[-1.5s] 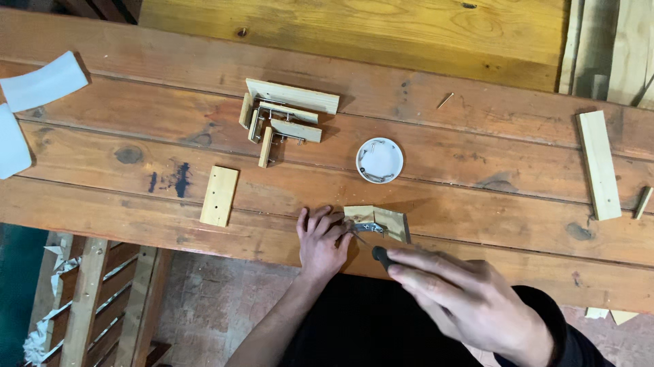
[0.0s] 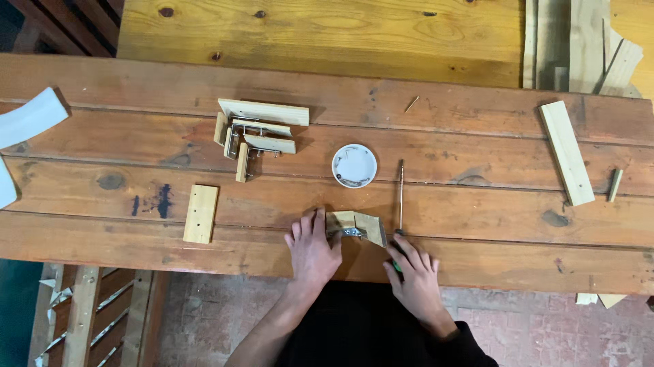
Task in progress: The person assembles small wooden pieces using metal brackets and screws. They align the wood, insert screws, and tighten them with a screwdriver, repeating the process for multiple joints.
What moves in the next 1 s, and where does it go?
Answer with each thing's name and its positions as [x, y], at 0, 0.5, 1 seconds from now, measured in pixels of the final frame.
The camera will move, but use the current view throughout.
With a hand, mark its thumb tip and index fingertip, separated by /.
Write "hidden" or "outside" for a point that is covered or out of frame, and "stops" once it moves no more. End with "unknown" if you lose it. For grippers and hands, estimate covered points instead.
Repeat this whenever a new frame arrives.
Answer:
two wooden pieces joined by a metal bracket: [358, 225] [360, 233] [355, 243]
left hand: [339, 236]/[321, 210] [338, 239]/[325, 221] [331, 247]/[323, 235]
right hand: [386, 265]/[388, 247] [359, 246]/[368, 232] [383, 299]/[366, 241]

